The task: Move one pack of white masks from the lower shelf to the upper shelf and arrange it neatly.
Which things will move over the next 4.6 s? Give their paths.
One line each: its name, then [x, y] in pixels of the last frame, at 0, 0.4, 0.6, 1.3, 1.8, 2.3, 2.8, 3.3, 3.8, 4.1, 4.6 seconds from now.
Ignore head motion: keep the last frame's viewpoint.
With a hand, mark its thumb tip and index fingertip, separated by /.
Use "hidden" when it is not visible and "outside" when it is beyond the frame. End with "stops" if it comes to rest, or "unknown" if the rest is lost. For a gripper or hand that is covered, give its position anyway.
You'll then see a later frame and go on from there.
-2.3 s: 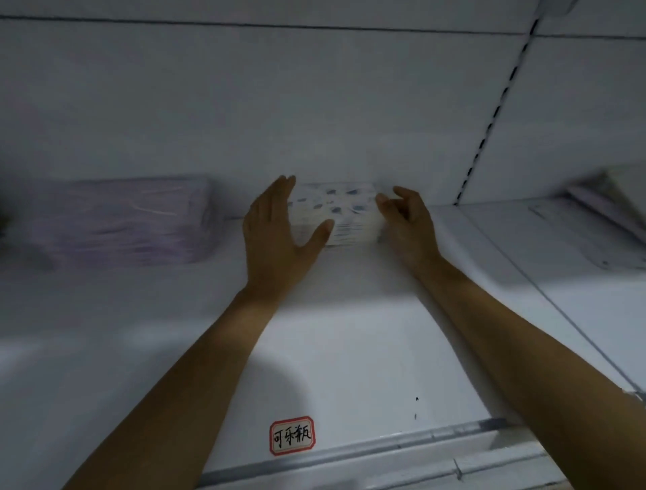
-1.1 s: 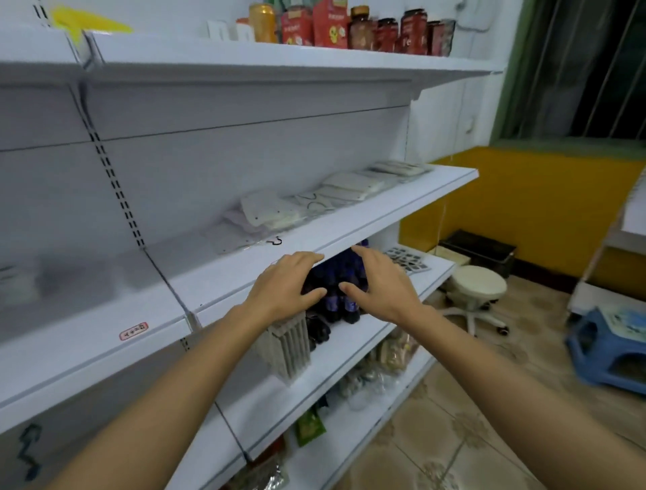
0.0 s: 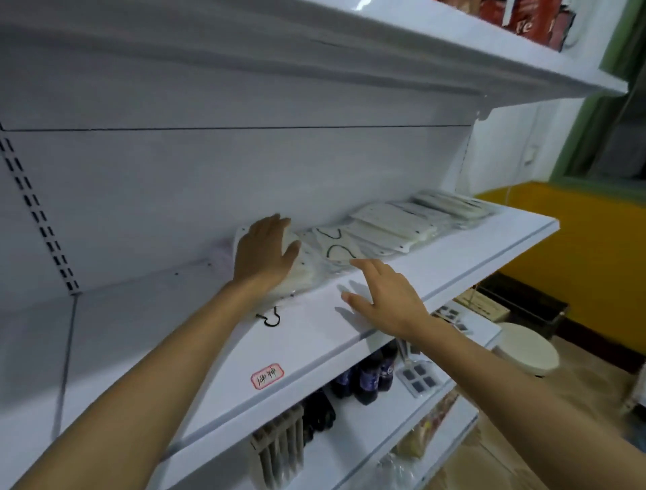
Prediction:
pack of white masks with black ear loops: [278, 258] [276, 256] [259, 268] [278, 264] [290, 257] [284, 261] [287, 261] [309, 240] [274, 229] [286, 228] [281, 255]
left hand: [295, 241]/[284, 217] [289, 257]/[276, 238] [243, 247]/[238, 231] [232, 228]/[251, 224] [238, 238]/[250, 233] [252, 239]/[261, 234] [241, 233]/[250, 235] [256, 232]/[247, 230] [290, 230]/[268, 214] [305, 236]/[270, 209] [302, 263]/[279, 237]
right hand: [344, 289]/[351, 256] [303, 228]/[301, 221] [274, 246]/[263, 243] [273, 220]/[290, 258] [291, 243]/[292, 245] [255, 247]/[271, 241] [270, 259]/[282, 239] [310, 239]/[303, 230] [280, 227]/[287, 207] [297, 216]/[299, 200] [285, 244]/[282, 237]

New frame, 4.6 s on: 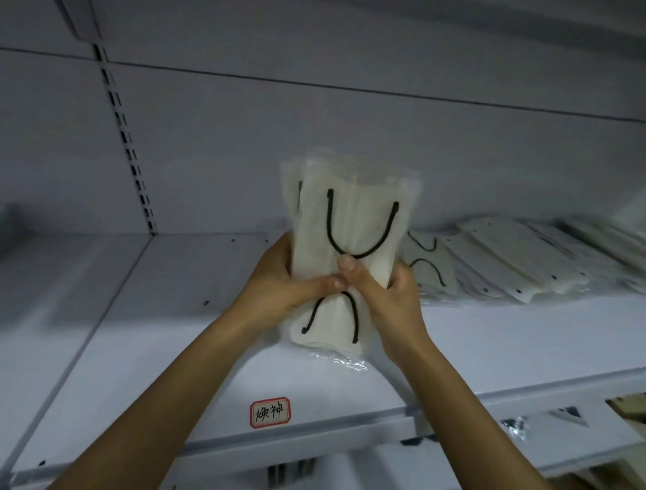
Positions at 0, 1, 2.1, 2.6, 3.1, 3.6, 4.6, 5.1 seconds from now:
pack of white masks with black ear loops: [345, 258] [237, 240] [241, 264] [197, 256] [170, 252] [184, 227] outside [67, 295]
left hand: [357, 288]/[341, 242] [255, 228]/[241, 221] [251, 240]/[250, 240] [189, 277]/[166, 220] [180, 269]/[119, 210] [110, 303]/[84, 217] outside outside
right hand: [340, 257]/[341, 245] [398, 224]/[408, 211] [292, 265]/[270, 262] [182, 249]/[194, 221] [114, 247]/[141, 218] [141, 236]/[155, 223] [9, 484]/[2, 378] [125, 316]/[127, 276]

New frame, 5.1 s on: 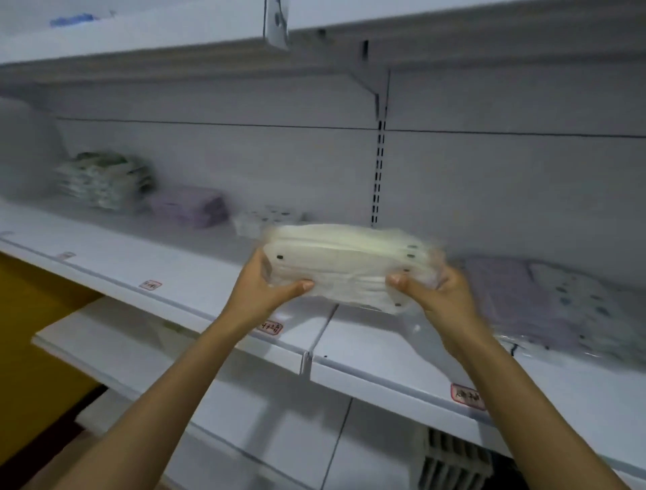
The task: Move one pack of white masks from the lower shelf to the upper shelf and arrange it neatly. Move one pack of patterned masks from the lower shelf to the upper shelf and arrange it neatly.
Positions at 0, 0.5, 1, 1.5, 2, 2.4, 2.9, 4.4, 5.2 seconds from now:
pack of white masks with black ear loops: [348, 266] [336, 275] [358, 255] [374, 250] [377, 248] [360, 245] stops
pack of blue-patterned masks: [580, 303] [580, 303] [580, 303] [580, 303] [580, 303] [580, 303] [580, 303] [604, 310] [639, 291]
left hand: [311, 286]/[289, 247] [300, 279]/[292, 237] [325, 257]/[305, 225] [363, 258]/[368, 230] [362, 257]/[362, 234] [396, 265]/[411, 251] [580, 287]/[575, 260] [572, 321]/[568, 318] [636, 307]/[611, 278]
right hand: [388, 283]/[397, 260] [343, 287]/[367, 260] [372, 256]/[378, 248] [378, 241]/[413, 241] [391, 249]/[404, 238] [482, 274]/[478, 269] outside [623, 303]/[630, 289] [638, 289]/[633, 268]

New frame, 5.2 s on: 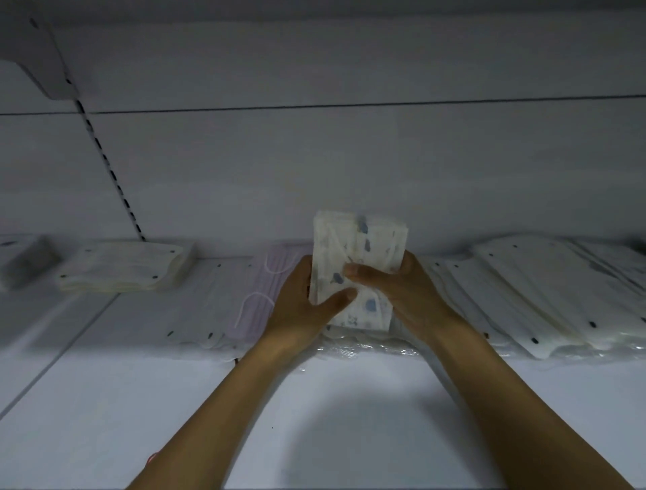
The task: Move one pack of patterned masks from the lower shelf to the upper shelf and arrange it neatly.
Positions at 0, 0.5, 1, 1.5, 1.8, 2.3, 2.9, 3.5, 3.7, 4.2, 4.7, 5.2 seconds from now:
pack of blue-patterned masks: [357, 270] [449, 287] [478, 340] [500, 293] [645, 262] [550, 270] [538, 267] [540, 258] [545, 254] [591, 259] outside [584, 290]
left hand: [354, 288]/[340, 259] [338, 280]/[332, 247] [499, 371]/[485, 327] [542, 292]/[532, 284] outside [583, 256]/[570, 255] [559, 251]/[564, 249] [562, 244]/[560, 240] [558, 242]/[570, 236] [616, 247]/[614, 255] outside [635, 329]/[626, 297]
right hand: [341, 274]/[342, 250] [427, 287]/[441, 269] [443, 361]/[442, 352] [563, 336]/[555, 342] outside [643, 259]/[624, 253] outside outside outside [613, 315]/[589, 278] outside outside/[628, 299]

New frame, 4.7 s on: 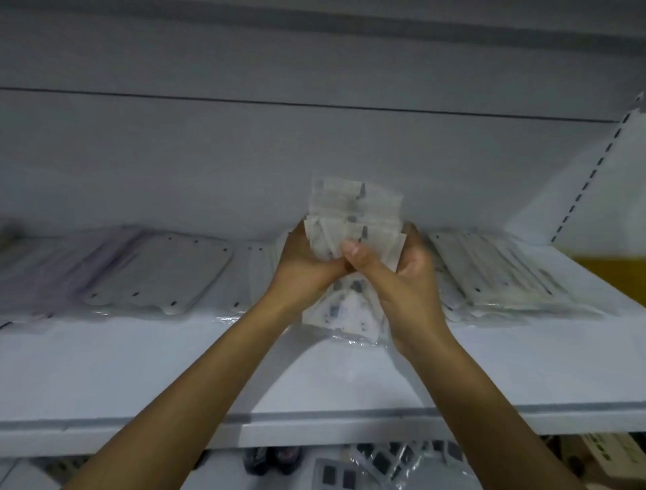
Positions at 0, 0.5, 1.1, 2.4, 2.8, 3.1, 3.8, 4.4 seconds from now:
pack of blue-patterned masks: [352, 261] [264, 257] outside outside outside outside outside outside
left hand: [367, 250]/[357, 231] [264, 288]/[256, 261] unknown
right hand: [340, 242]/[364, 219] [263, 281]/[275, 265] unknown

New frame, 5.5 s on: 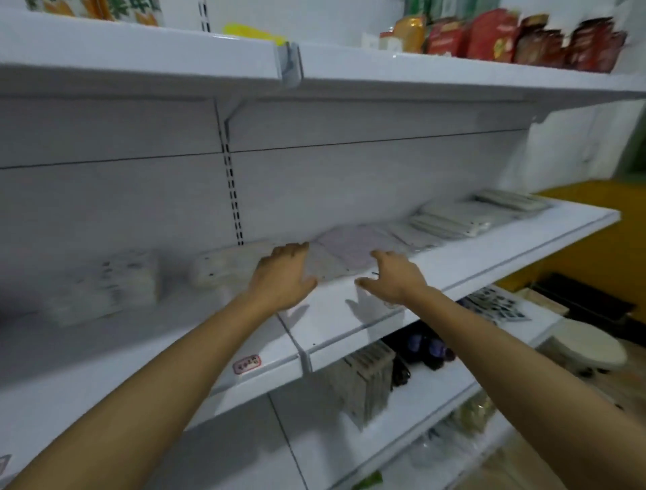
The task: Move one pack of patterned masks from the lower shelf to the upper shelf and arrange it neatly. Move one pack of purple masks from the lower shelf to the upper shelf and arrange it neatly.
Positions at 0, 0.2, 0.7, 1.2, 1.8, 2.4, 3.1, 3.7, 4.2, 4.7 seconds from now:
pack of purple masks: [355, 243] [355, 243] [355, 243] [355, 243] [360, 253] [360, 242] [357, 236] [370, 220] [334, 242] [355, 239]
left hand: [318, 274]/[306, 241] [379, 292]/[362, 259] [392, 279]/[378, 255] [375, 248]/[357, 243] [372, 246]/[358, 244] [382, 241]/[370, 241] [364, 222]/[342, 215] [389, 223]/[373, 210] [350, 249]/[350, 239] [358, 255]/[330, 242]
right hand: [355, 277]/[373, 249] [422, 300]/[436, 273] [415, 279]/[419, 262] [384, 236]/[384, 230] [385, 233]/[378, 233] [393, 219]/[385, 217] [370, 226]/[368, 223] [384, 216]/[379, 213] [345, 242]/[336, 240] [359, 235]/[331, 252]

